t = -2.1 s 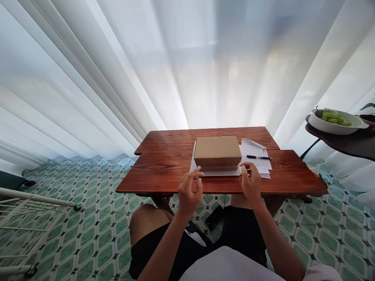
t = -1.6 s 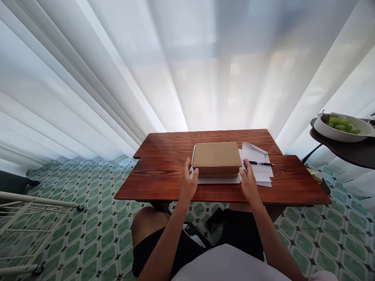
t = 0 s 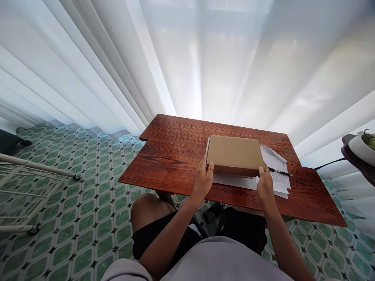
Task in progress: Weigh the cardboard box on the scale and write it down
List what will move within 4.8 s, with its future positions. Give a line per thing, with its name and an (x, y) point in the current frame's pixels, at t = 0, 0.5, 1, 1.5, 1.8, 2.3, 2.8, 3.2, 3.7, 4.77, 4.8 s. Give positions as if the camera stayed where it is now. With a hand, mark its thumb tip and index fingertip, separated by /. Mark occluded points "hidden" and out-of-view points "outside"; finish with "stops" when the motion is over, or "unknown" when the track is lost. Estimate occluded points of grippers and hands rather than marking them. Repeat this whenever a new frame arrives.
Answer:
brown cardboard box: (235, 155) (209, 146) (181, 148) (176, 153) stops
left hand: (211, 162)/(207, 152) (184, 156)/(180, 147) (156, 158)/(151, 151) (151, 161)/(146, 155) (151, 163)/(147, 157) (158, 164)/(146, 152) (226, 192)/(234, 186) (240, 208)/(234, 211) (239, 205)/(234, 209) (283, 207)/(286, 208) (283, 206)/(287, 207)
right hand: (262, 167)/(258, 157) (235, 156)/(233, 146) (205, 155)/(204, 145) (197, 157)/(197, 149) (197, 159)/(197, 149) (200, 157)/(202, 149) (238, 166)/(228, 170) (256, 183)/(251, 197) (249, 190)/(252, 204) (284, 173)/(282, 166) (283, 173)/(282, 166)

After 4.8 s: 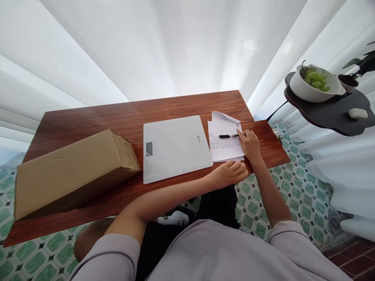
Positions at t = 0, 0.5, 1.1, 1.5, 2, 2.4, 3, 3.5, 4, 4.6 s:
black pen: (231, 136) (232, 136) (259, 146) (257, 146) stops
left hand: (240, 173)/(244, 171) (240, 175)/(244, 166) (240, 173)/(244, 161) stops
right hand: (239, 137)/(237, 129) (238, 137)/(239, 137) (248, 139)/(246, 141) (237, 143)/(243, 150) (236, 142)/(242, 149) (237, 141)/(241, 149) (237, 141)/(242, 149) (238, 141)/(242, 149) (239, 141)/(242, 149) (244, 135)/(246, 135)

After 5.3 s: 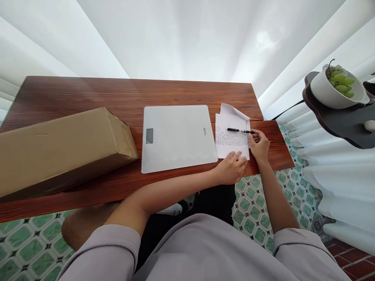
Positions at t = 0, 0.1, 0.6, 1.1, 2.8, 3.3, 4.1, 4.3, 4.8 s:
left hand: (243, 172)/(247, 161) (243, 172)/(246, 161) (243, 172)/(247, 162) (243, 174)/(246, 163) (164, 176)/(159, 177) (134, 173)/(132, 182) (130, 177)/(131, 186) (125, 179)/(125, 190) (25, 200)/outside
right hand: (250, 134)/(250, 131) (249, 134)/(249, 131) (252, 133)/(252, 143) (248, 135)/(250, 145) (251, 135)/(252, 144) (228, 147)/(230, 157) (150, 187)/(166, 193) (146, 186)/(163, 192) (120, 161)/(121, 139)

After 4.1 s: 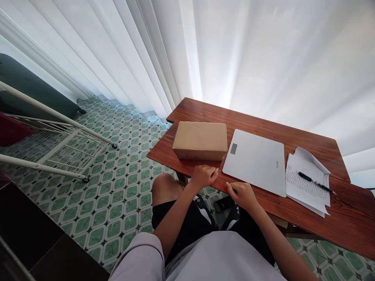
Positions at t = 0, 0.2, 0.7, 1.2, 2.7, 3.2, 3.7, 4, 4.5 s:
brown cardboard box: (200, 140) (200, 140) (200, 140) (200, 139) (253, 137) (278, 148) (277, 152) (276, 152) (285, 153)
left hand: (216, 169)/(211, 175) (215, 169)/(210, 176) (194, 155)/(185, 148) (180, 142)/(169, 135) (222, 142)/(220, 129) (245, 146)/(245, 135) (245, 150)/(246, 139) (244, 150)/(244, 140) (245, 153)/(247, 139)
right hand: (227, 183)/(235, 195) (227, 181)/(235, 193) (237, 156)/(241, 144) (223, 147)/(234, 139) (284, 155)/(285, 142) (310, 167)/(310, 154) (307, 170)/(307, 157) (305, 170)/(306, 158) (330, 181)/(325, 167)

